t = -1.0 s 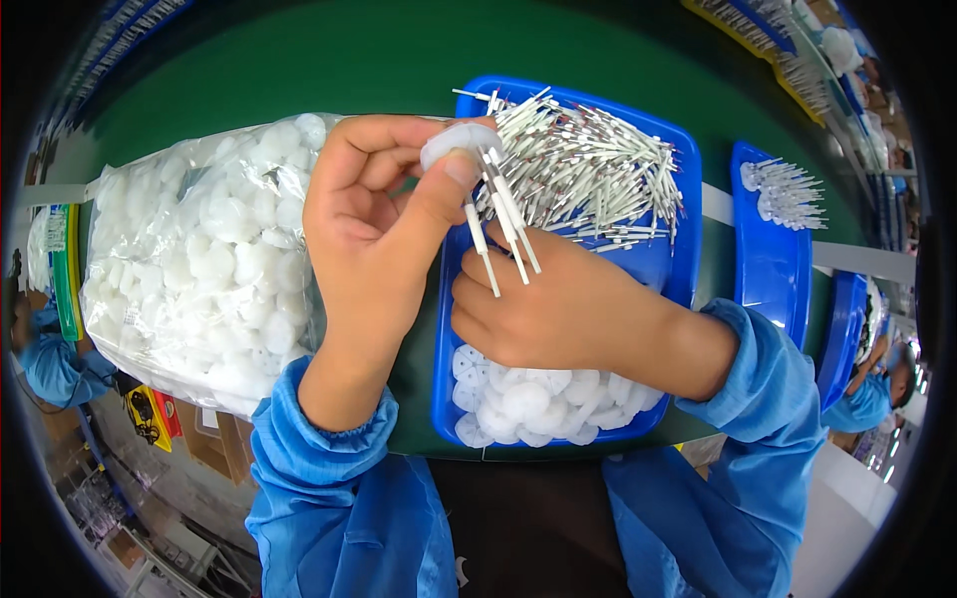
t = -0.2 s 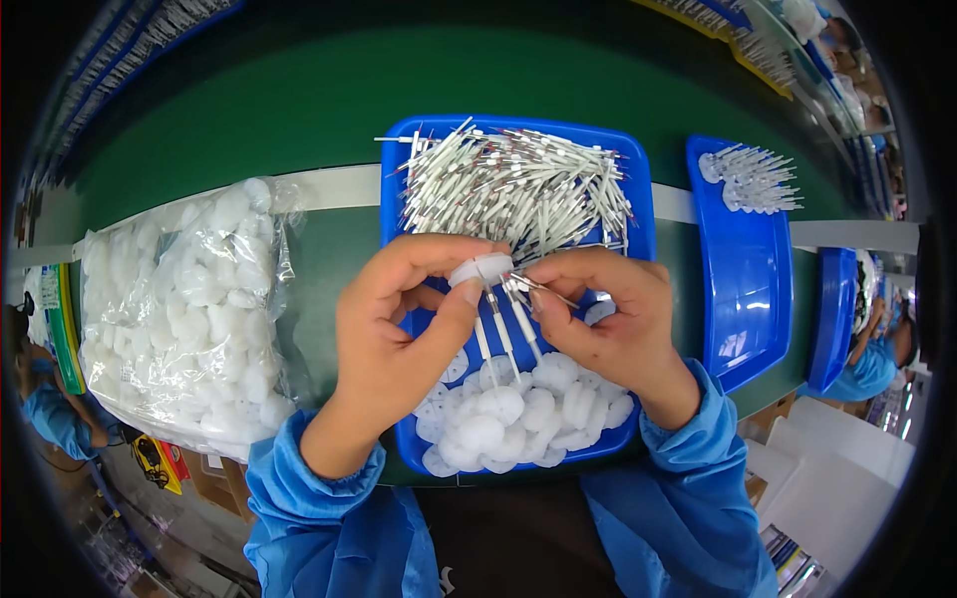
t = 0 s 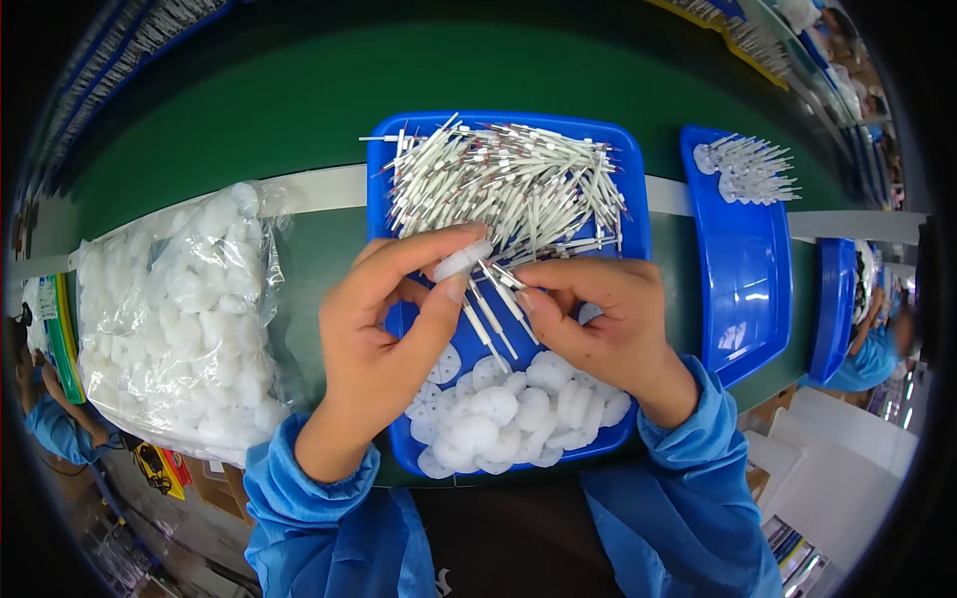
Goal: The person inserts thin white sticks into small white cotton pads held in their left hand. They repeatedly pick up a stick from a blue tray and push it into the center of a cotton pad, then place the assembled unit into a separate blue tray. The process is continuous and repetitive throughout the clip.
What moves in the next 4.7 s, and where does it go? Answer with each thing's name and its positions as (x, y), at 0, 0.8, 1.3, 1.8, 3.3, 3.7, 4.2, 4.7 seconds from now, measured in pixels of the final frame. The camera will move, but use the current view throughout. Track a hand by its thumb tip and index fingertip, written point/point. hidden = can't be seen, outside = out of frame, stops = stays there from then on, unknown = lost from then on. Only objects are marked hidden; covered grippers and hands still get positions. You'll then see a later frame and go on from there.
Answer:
white perforated disc with sticks: (462, 260) (485, 271) (485, 278) (500, 298) (462, 264) (466, 269) (484, 277) (484, 291)
left hand: (457, 286)/(469, 238) (466, 302)/(483, 254) (481, 316)/(483, 260) (498, 326)/(506, 270) (445, 292)/(453, 239) (454, 298)/(465, 249) (463, 307)/(481, 259) (498, 323)/(484, 248)
right hand: (525, 301)/(519, 280) (520, 281)/(530, 263) (519, 297)/(526, 267) (523, 309)/(520, 259) (533, 291)/(534, 267) (506, 300)/(520, 279) (521, 291)/(534, 275) (513, 301)/(526, 268)

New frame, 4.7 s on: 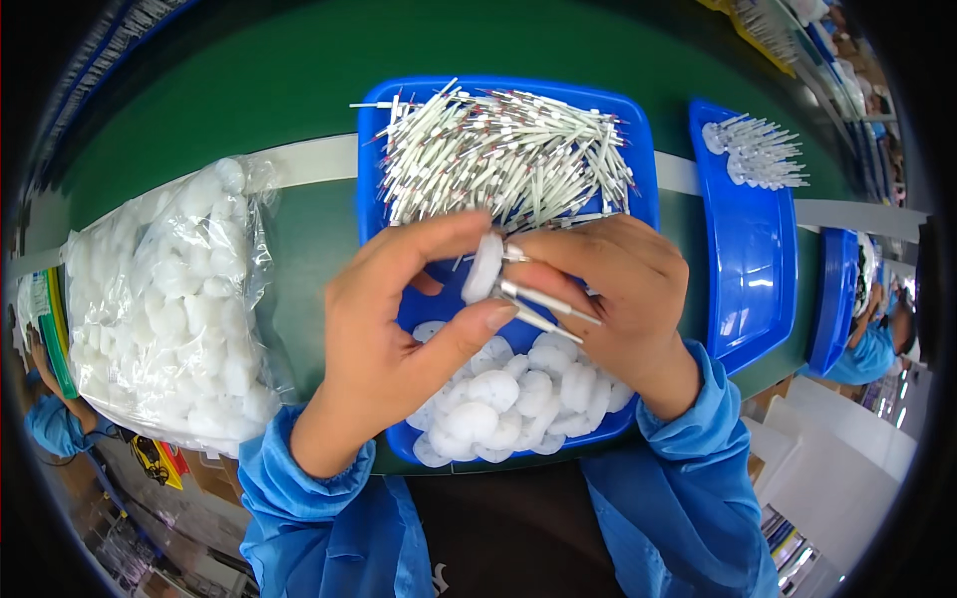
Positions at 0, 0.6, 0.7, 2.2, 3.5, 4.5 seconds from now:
white perforated disc with sticks: (483, 268) (498, 284) (498, 285) (511, 300) (515, 297) hidden
left hand: (498, 303)/(484, 221) (487, 311)/(505, 240) (488, 312)/(505, 241) (466, 316)/(508, 255) (465, 334)/(473, 312) (458, 353)/(472, 320)
right hand: (514, 279)/(529, 243) (516, 306)/(518, 244) (514, 306)/(518, 244) (554, 312)/(552, 289) (539, 305)/(534, 287) (719, 213)/(722, 202)

